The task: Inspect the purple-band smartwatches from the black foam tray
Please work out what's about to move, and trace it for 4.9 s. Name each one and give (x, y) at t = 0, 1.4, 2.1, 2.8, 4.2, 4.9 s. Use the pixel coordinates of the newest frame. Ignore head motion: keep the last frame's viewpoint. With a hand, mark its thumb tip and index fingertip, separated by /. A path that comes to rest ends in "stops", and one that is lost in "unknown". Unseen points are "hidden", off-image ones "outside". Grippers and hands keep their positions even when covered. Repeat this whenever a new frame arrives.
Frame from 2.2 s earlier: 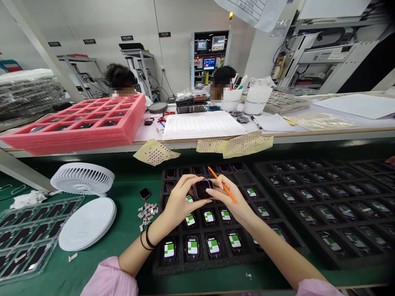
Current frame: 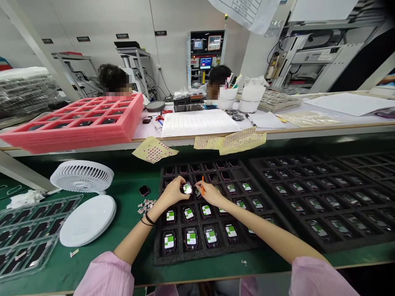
orange stick tool: (202, 185) (218, 172) stops
purple smartwatch: (186, 188) (194, 182) (194, 179) (192, 177) (190, 184) (193, 180)
purple smartwatch: (200, 191) (207, 178) (209, 177) (206, 177) (210, 181) (208, 179)
left hand: (188, 196)/(186, 185) (199, 180)/(197, 177) (198, 186)/(199, 173) (196, 181)/(195, 171) (193, 175)/(196, 177) (194, 176)/(197, 172)
right hand: (197, 187)/(195, 189) (208, 175)/(204, 171) (211, 173)/(206, 171) (206, 182)/(203, 171) (208, 174)/(207, 175) (208, 176)/(206, 172)

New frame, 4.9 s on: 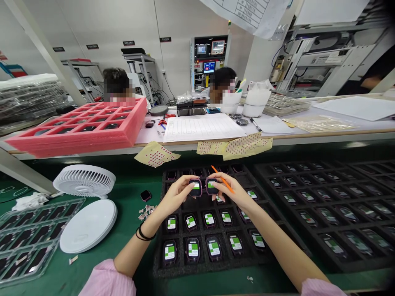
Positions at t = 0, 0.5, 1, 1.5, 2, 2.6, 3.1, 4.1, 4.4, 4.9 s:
orange stick tool: (223, 180) (223, 180) (223, 179) (223, 180) (222, 180) (224, 179) (222, 177) (218, 181) (212, 188) (214, 191)
purple smartwatch: (195, 187) (195, 186) (194, 186) (193, 187) (191, 185) (193, 185) (192, 182) (199, 189) (199, 196) (197, 203)
purple smartwatch: (212, 187) (211, 186) (213, 185) (213, 186) (211, 184) (215, 184) (213, 182) (209, 188) (205, 193) (208, 200)
left hand: (196, 184)/(199, 179) (194, 182)/(198, 178) (196, 183)/(197, 179) (196, 186)/(197, 181) (198, 188)/(195, 180) (195, 180)/(197, 177) (193, 183)/(195, 171) (202, 197)/(203, 179) (200, 199)/(206, 185) (205, 207)/(211, 190)
right hand: (211, 183)/(209, 179) (213, 181)/(208, 178) (212, 183)/(210, 179) (211, 186)/(210, 180) (211, 186)/(207, 178) (210, 186)/(210, 178) (211, 185)/(210, 176) (212, 180)/(205, 178) (203, 195)/(198, 180) (208, 205)/(200, 190)

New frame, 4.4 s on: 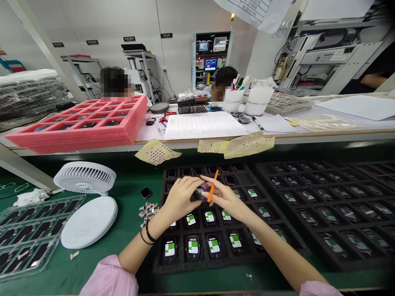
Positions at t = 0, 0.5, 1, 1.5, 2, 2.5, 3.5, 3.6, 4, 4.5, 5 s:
orange stick tool: (213, 186) (215, 189) (213, 188) (257, 184) (253, 194) (251, 197) (220, 189) (222, 186) (222, 186) (227, 183) (253, 167)
purple smartwatch: (199, 194) (198, 201) (199, 201) (197, 194) (197, 194) (198, 193) (200, 192) (194, 192) (194, 191) (194, 181) (175, 193)
purple smartwatch: (206, 191) (209, 198) (209, 196) (206, 192) (207, 193) (207, 192) (206, 189) (205, 189) (205, 189) (210, 184) (245, 171)
left hand: (200, 197)/(206, 183) (205, 205)/(212, 188) (205, 205)/(212, 189) (205, 201)/(206, 182) (206, 202)/(206, 182) (206, 201)/(205, 180) (204, 197)/(206, 182) (210, 199)/(205, 180) (211, 200)/(205, 179) (202, 190)/(192, 173) (183, 198)/(177, 188)
right hand: (204, 193)/(199, 178) (209, 203)/(201, 188) (206, 207)/(200, 187) (258, 178)/(235, 178) (247, 191)/(227, 196) (243, 194)/(223, 198) (203, 197)/(219, 192) (207, 193)/(222, 191) (208, 191)/(223, 191) (213, 184)/(226, 188) (240, 166)/(251, 172)

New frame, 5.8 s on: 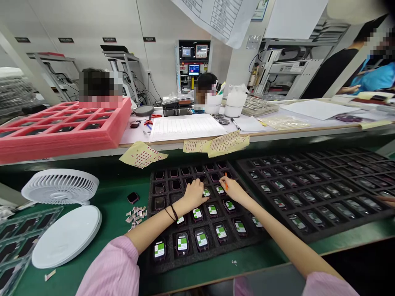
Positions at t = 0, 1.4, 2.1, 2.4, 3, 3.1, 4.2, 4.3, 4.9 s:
orange stick tool: (225, 180) (208, 169) stops
purple smartwatch: (206, 192) (183, 174) (185, 173) (184, 173) (182, 171) (182, 170) (180, 170) (180, 171) (181, 175)
purple smartwatch: (220, 189) (199, 175) (200, 176) (200, 177) (201, 176) (199, 175) (199, 175) (199, 175) (202, 178)
left hand: (209, 198)/(204, 189) (186, 175)/(188, 172) (188, 174)/(189, 172) (187, 174)/(189, 171) (184, 173)/(186, 169) (184, 174)/(186, 168) (188, 180)/(185, 169) (188, 179)/(185, 171) (184, 172)/(187, 174)
right hand: (221, 182)/(219, 184) (200, 175)/(196, 168) (201, 173)/(196, 169) (202, 172)/(196, 169) (203, 172)/(197, 169) (200, 177)/(196, 168) (198, 182)/(195, 169) (198, 180)/(195, 169) (201, 172)/(197, 171)

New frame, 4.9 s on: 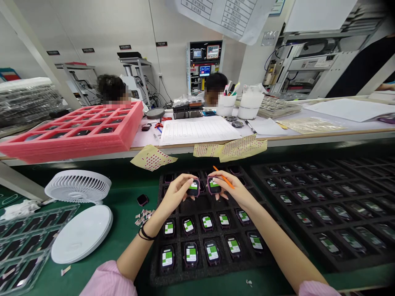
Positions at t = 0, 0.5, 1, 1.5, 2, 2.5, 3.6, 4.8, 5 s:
orange stick tool: (223, 178) (224, 177) (223, 176) (224, 177) (223, 177) (224, 178) (227, 175) (221, 184) (216, 189)
purple smartwatch: (193, 187) (193, 184) (194, 183) (192, 184) (193, 185) (191, 187) (196, 184) (202, 192) (201, 197)
purple smartwatch: (214, 186) (213, 183) (212, 182) (214, 183) (213, 182) (217, 184) (219, 182) (211, 190) (208, 193)
left hand: (195, 179)/(197, 180) (194, 179)/(196, 177) (194, 180)/(197, 174) (194, 180)/(195, 177) (198, 186)/(197, 179) (198, 184)/(195, 181) (195, 182)/(198, 174) (206, 200)/(206, 182) (202, 200)/(208, 186)
right hand: (213, 179)/(209, 178) (214, 179)/(209, 176) (214, 179)/(208, 174) (213, 180)/(209, 175) (211, 186)/(208, 176) (213, 181)/(210, 178) (216, 175)/(213, 175) (209, 182)/(202, 181) (204, 192)/(199, 181)

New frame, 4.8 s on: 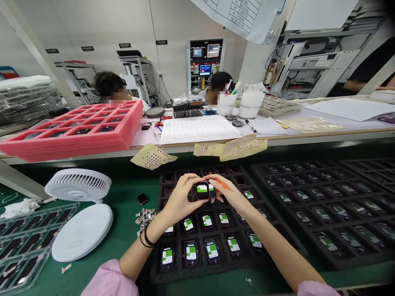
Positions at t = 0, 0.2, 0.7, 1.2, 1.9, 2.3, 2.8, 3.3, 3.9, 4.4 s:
orange stick tool: (221, 183) (216, 188) (217, 188) (215, 189) (254, 201) (257, 206) (257, 208) (255, 202) (222, 185) (224, 183)
purple smartwatch: (202, 191) (201, 196) (197, 197) (199, 201) (196, 196) (197, 197) (198, 196) (199, 196) (193, 194) (190, 181)
purple smartwatch: (211, 189) (208, 192) (208, 195) (209, 197) (205, 194) (206, 196) (207, 195) (208, 195) (203, 192) (208, 189)
left hand: (206, 199)/(206, 181) (202, 199)/(208, 185) (207, 201)/(211, 185) (211, 206)/(213, 189) (206, 204)/(206, 184) (203, 202)/(205, 183) (206, 203)/(208, 183) (204, 202)/(207, 183) (209, 204)/(206, 183) (198, 191)/(192, 172)
right hand: (209, 181)/(203, 180) (204, 191)/(199, 180) (209, 197)/(202, 188) (206, 204)/(203, 191) (259, 191)/(229, 199) (254, 193)/(228, 199) (254, 197)/(229, 207) (248, 194)/(228, 202) (207, 192)/(221, 190) (212, 184)/(224, 189)

